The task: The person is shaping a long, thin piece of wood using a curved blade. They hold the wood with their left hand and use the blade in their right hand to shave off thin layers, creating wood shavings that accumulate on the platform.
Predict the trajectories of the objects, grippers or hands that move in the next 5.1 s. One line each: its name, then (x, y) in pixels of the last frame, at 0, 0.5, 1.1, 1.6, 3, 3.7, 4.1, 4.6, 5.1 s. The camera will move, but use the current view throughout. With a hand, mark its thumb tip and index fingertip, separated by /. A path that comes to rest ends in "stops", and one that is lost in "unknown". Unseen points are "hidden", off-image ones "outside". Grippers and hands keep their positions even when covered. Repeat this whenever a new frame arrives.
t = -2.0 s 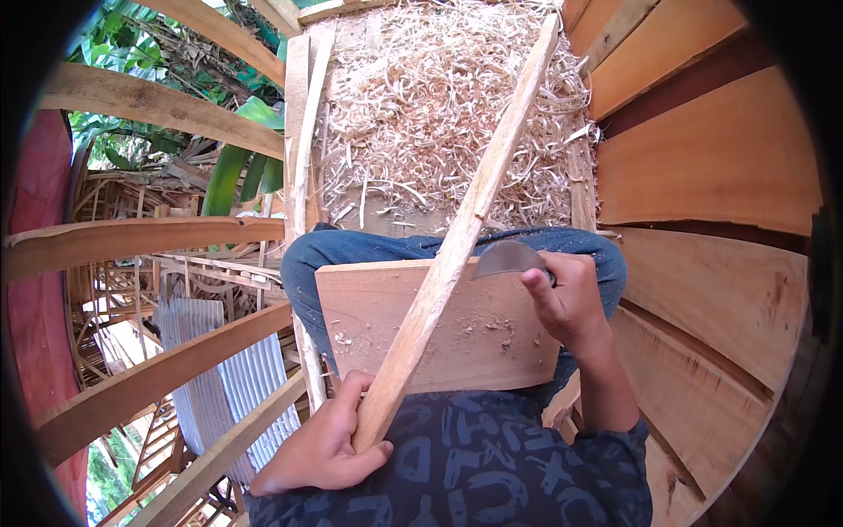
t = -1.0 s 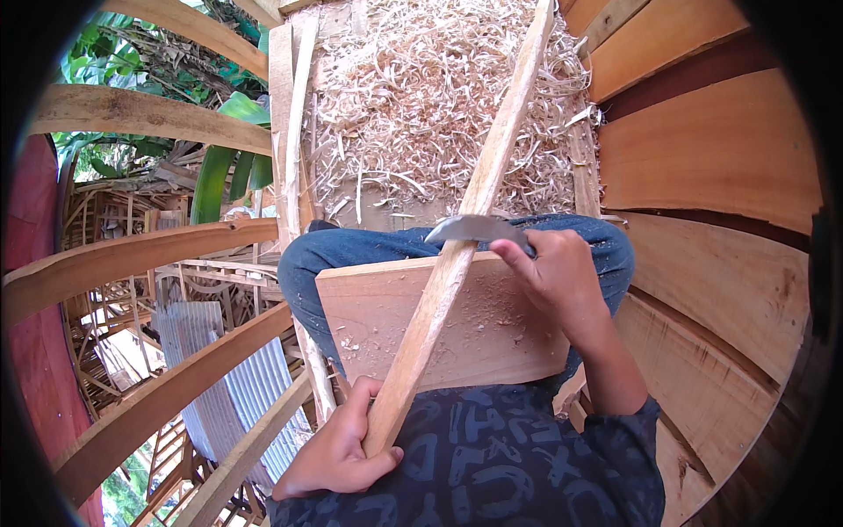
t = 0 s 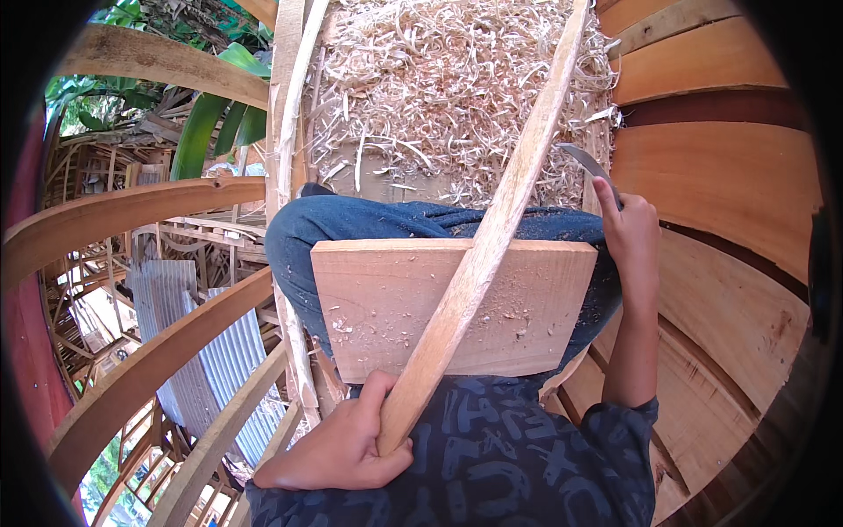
long thin wooden stick: (501, 221) (482, 220) (483, 224) (479, 235) (487, 255) (490, 247) (482, 249) (485, 246) (492, 250)
curved metal knife: (591, 166) (477, 238) (483, 231) (459, 286) (524, 212) (530, 181) (497, 196) (519, 151) (564, 109)
left hand: (407, 448)/(399, 393) (396, 418)/(375, 378) (401, 415)/(383, 379) (402, 413)/(386, 377) (419, 421)/(404, 382) (411, 418)/(403, 380) (403, 415)/(392, 377) (410, 423)/(395, 381) (411, 420)/(405, 380)
right hand: (597, 178)/(615, 218) (494, 263)/(540, 272) (492, 253)/(541, 265) (471, 300)/(529, 298) (522, 237)/(566, 263) (528, 202)/(574, 232) (495, 231)/(552, 245) (522, 181)/(569, 207) (577, 130)/(607, 171)

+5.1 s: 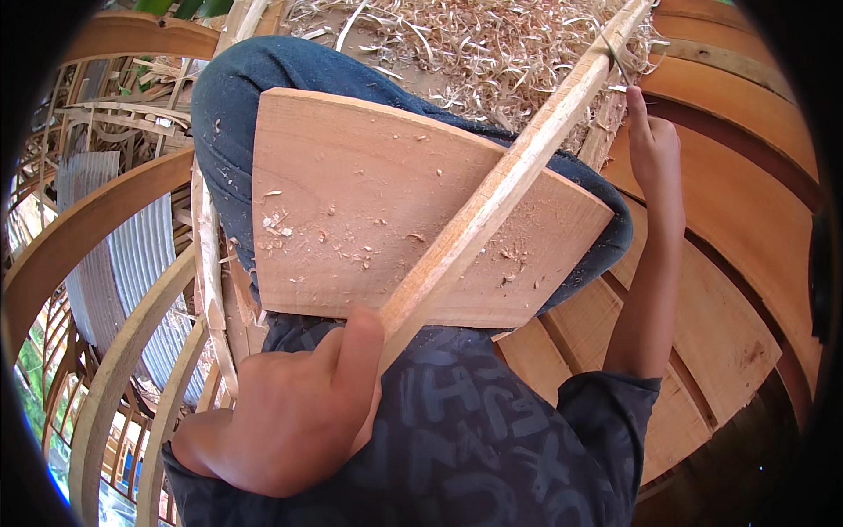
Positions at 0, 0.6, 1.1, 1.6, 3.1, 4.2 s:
long thin wooden stick: (524, 161) (499, 164) (501, 186) (515, 192) (535, 200) (541, 196)
curved metal knife: (616, 59) (590, 140) (461, 232) (490, 229) (646, 240) (462, 329)
left hand: (360, 378)/(361, 321) (353, 386)/(337, 322) (394, 439)/(391, 338) (409, 444)/(411, 365) (430, 447)/(438, 381) (436, 437)/(444, 373)
right hand: (627, 84)/(632, 137) (585, 171)/(583, 225) (463, 272)/(513, 279) (498, 258)/(534, 266) (639, 253)/(614, 291) (458, 351)/(522, 330)

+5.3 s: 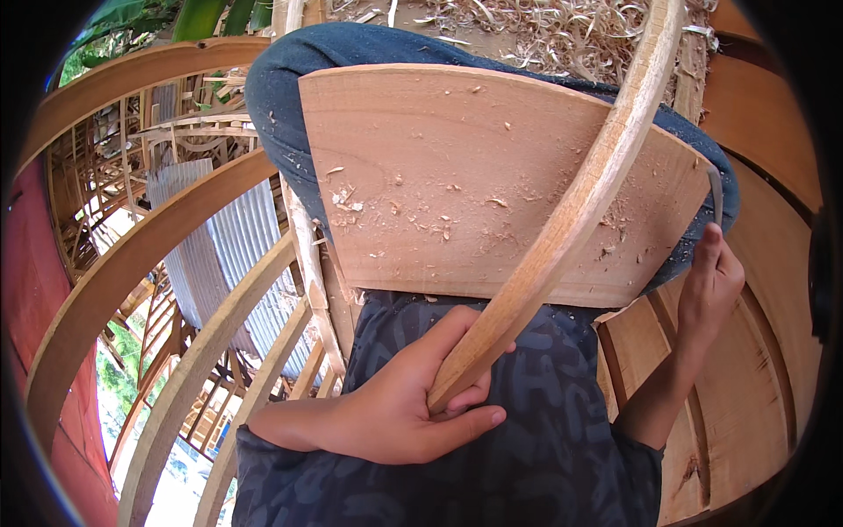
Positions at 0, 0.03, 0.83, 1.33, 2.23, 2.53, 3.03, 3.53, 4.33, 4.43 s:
long thin wooden stick: (616, 148) (614, 147) (616, 143) (630, 147) (618, 191) (623, 188) (631, 183) (635, 162) stops
curved metal knife: (717, 198) (718, 208) (676, 241) (724, 167) (751, 202) (560, 356) (703, 240) (718, 202) (548, 350) (554, 332)
left hand: (495, 421)/(510, 345) (495, 423)/(510, 349) (497, 413)/(506, 331) (504, 423)/(511, 338) (472, 467)/(517, 368) (481, 435)/(503, 341) (484, 426)/(491, 334) (482, 429)/(489, 330) (477, 440)/(489, 340) (478, 436)/(486, 336)
right hand: (697, 218)/(688, 255) (707, 228)/(694, 261) (647, 263)/(661, 277) (719, 185)/(707, 234) (732, 219)/(710, 264) (544, 383)/(594, 353) (679, 268)/(675, 290) (690, 232)/(694, 263) (518, 381)/(596, 351) (522, 360)/(604, 333)

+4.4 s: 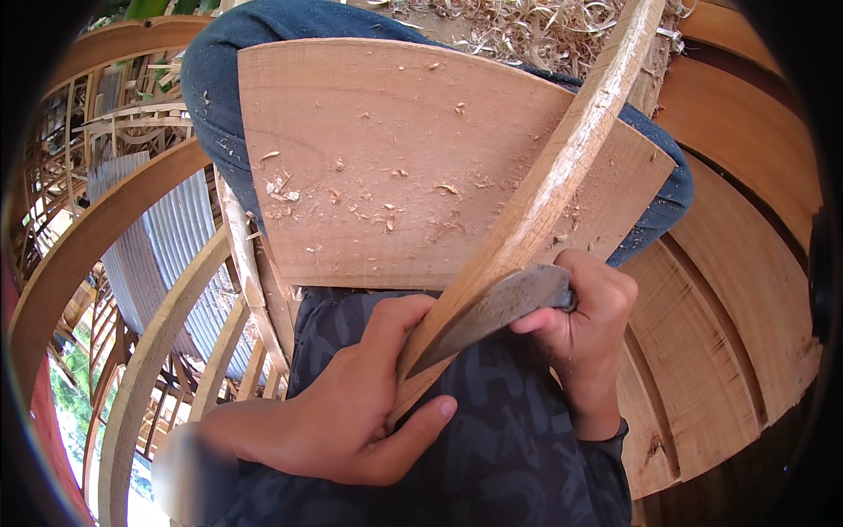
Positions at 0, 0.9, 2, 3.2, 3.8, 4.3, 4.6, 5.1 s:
long thin wooden stick: (582, 136) (560, 136) (561, 148) (522, 143) (548, 143) (540, 116) (533, 117) (520, 106)
curved metal knife: (507, 300) (526, 266) (683, 185) (660, 166) (535, 210) (410, 315) (421, 274) (460, 198)
left hand: (445, 408)/(443, 305) (435, 392)/(431, 290) (435, 410)/(438, 298) (372, 450)/(403, 295) (408, 424)/(423, 359) (391, 416)/(405, 361) (384, 420)/(397, 362) (363, 421)/(383, 362)
right hand: (479, 329)/(556, 300) (488, 295)/(573, 271) (643, 211)/(633, 249) (605, 228)/(586, 225) (518, 262)/(561, 267) (463, 300)/(531, 291) (461, 293)/(520, 280) (483, 253)/(540, 252)

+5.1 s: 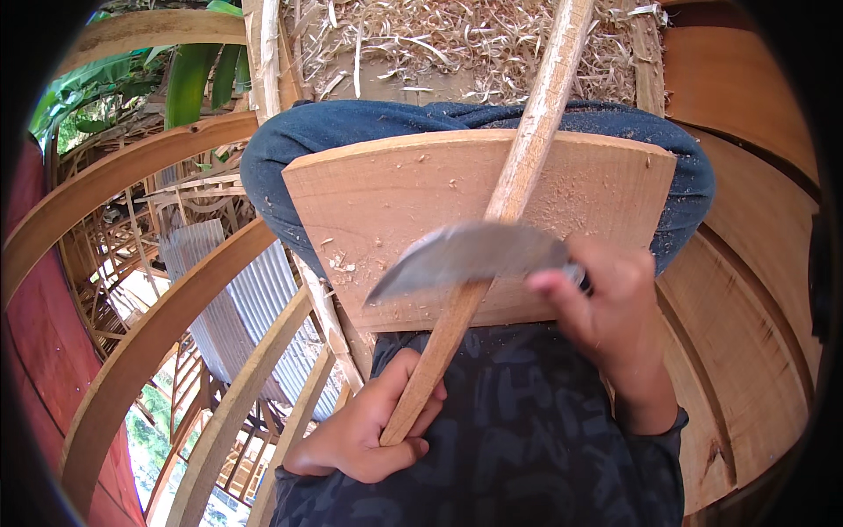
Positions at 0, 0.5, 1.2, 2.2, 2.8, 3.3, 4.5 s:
long thin wooden stick: (529, 152) (515, 148) (522, 145) (517, 165) (528, 132) (532, 118) (519, 90)
curved metal knife: (487, 252) (513, 207) (466, 248) (551, 142) (522, 150) (515, 158) (551, 34)
left hand: (422, 445)/(438, 395) (399, 465)/(412, 409) (378, 482)/(403, 439) (395, 460)/(426, 411) (397, 454)/(424, 404) (391, 456)/(422, 404) (370, 441)/(392, 382)
right hand: (509, 298)/(569, 287) (532, 256)/(583, 254) (502, 295)/(568, 285) (552, 209)/(595, 223) (540, 205)/(590, 221) (544, 206)/(593, 226) (569, 82)/(609, 138)

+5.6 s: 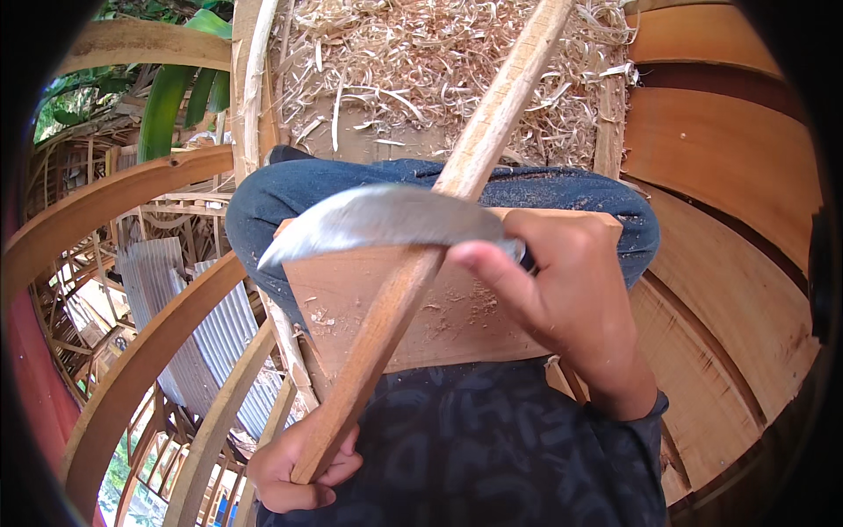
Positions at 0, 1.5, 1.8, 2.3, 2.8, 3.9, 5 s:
long thin wooden stick: (464, 178) (415, 79) (408, 67) (406, 64) (406, 73) (409, 73) (412, 81)
curved metal knife: (402, 217) (471, 81) (477, 74) (474, 63) (463, 82) (485, 15) (484, 10)
left hand: (329, 496)/(349, 449) (281, 497)/(284, 455) (271, 490)/(267, 446) (252, 477)/(251, 431) (244, 477)/(246, 432) stops
right hand: (461, 243)/(505, 238) (531, 86)/(542, 113) (521, 99)/(534, 115) (519, 85)/(522, 97) (500, 94)/(512, 94) (516, 36)/(505, 67) (530, 23)/(520, 56)

